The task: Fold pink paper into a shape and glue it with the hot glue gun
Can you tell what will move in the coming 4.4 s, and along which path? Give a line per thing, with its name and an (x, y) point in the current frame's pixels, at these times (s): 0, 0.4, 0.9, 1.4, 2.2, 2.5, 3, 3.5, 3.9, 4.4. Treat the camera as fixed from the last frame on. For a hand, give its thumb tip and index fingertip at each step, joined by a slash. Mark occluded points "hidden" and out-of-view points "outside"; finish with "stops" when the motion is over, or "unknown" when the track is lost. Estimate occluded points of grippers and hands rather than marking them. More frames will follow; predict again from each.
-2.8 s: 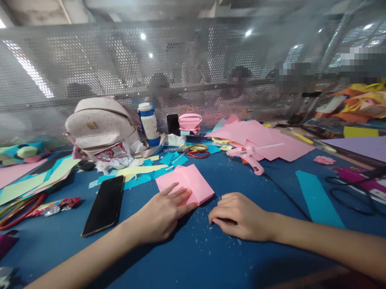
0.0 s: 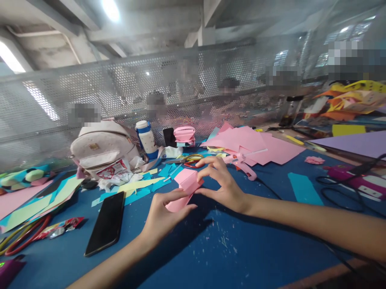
folded pink paper: (184, 189) (183, 188) (179, 198) (175, 204) (177, 192) (173, 179) (180, 186) (187, 187) (186, 203) (188, 204)
left hand: (193, 201)/(194, 196) (176, 184)/(182, 182) (178, 178)/(178, 180) (175, 179)/(173, 172) (175, 184)/(180, 178) (185, 194)/(182, 171) (197, 216)/(192, 180) (168, 180)/(171, 173) (187, 187)/(197, 188) (185, 186)/(189, 192)
right hand: (196, 189)/(200, 183) (193, 178)/(184, 168) (193, 174)/(188, 170) (182, 177)/(177, 174) (185, 173)/(191, 171) (182, 177)/(186, 171) (189, 170)/(185, 166) (190, 169)/(184, 173) (185, 182)/(186, 183) (184, 184)/(183, 187)

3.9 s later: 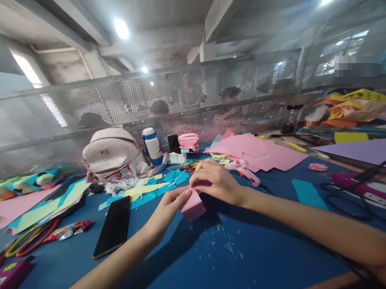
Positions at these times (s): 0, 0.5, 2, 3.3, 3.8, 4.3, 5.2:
folded pink paper: (193, 205) (194, 206) (200, 197) (206, 201) (207, 205) (213, 215) (203, 205)
left hand: (194, 190)/(202, 191) (192, 189)/(196, 195) (190, 197)/(199, 185) (191, 190)/(201, 188) (194, 192)/(201, 187) (192, 193)/(200, 194) (192, 192)/(199, 189)

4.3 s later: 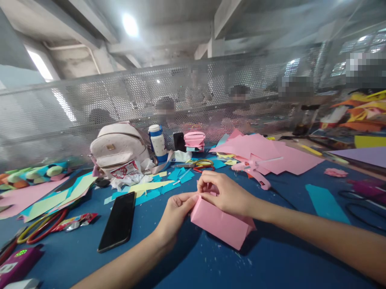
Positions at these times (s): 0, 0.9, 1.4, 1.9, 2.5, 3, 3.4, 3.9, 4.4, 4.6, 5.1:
folded pink paper: (222, 218) (212, 208) (204, 200) (198, 193) (200, 180) (212, 208) (194, 196) (195, 204) (197, 203) (197, 204) (197, 207)
left hand: (200, 193)/(208, 195) (200, 192)/(207, 190) (204, 194)/(209, 185) (195, 189)/(202, 182) (195, 189)/(199, 180) (198, 187)/(195, 170) (218, 234)/(231, 216) (204, 211)/(206, 186) (205, 212)/(205, 187) (203, 212)/(204, 188) (201, 212)/(205, 195)
right hand: (201, 193)/(202, 194) (203, 189)/(205, 189) (203, 183)/(205, 186) (205, 182)/(203, 184) (204, 182)/(201, 184) (213, 188)/(210, 185) (202, 179)/(203, 184) (199, 182)/(203, 186) (203, 180)/(205, 182) (203, 181)/(206, 183) (201, 185)/(205, 187)

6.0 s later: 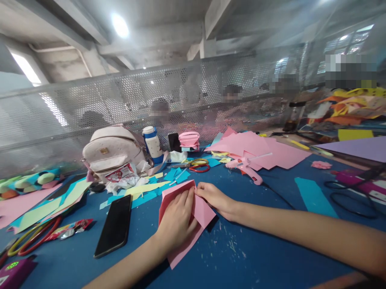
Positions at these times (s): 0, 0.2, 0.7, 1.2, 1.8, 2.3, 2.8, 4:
folded pink paper: (190, 217) (190, 217) (194, 212) (186, 199) (181, 200) (189, 200) (191, 200) (195, 203)
left hand: (192, 215)/(195, 189) (194, 216)/(196, 191) (199, 215)/(201, 192) (192, 199)/(196, 182) (187, 185)/(183, 191) (189, 187)/(188, 190) (183, 185)/(178, 185) (186, 189)/(187, 183)
right hand: (193, 190)/(199, 194) (193, 190)/(199, 194) (195, 187)/(201, 190) (193, 182)/(198, 186) (196, 184)/(186, 183) (195, 180)/(191, 166) (195, 180)/(190, 169) (198, 180)/(195, 181)

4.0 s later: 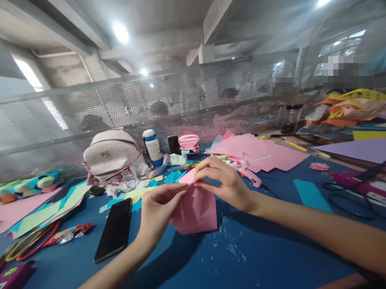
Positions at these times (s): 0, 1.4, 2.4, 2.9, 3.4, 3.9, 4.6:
folded pink paper: (194, 205) (197, 212) (192, 214) (190, 210) (189, 211) (190, 215) (188, 201)
left hand: (186, 192)/(187, 185) (190, 197)/(193, 190) (182, 197)/(189, 194) (181, 192)/(187, 189) (180, 190)/(185, 188) (183, 189)/(186, 188) (171, 180)/(174, 181)
right hand: (197, 183)/(194, 184) (194, 186)/(194, 186) (197, 180)/(198, 181) (196, 179)/(197, 181) (196, 180)/(195, 181) (192, 188)/(194, 189) (199, 169)/(200, 171)

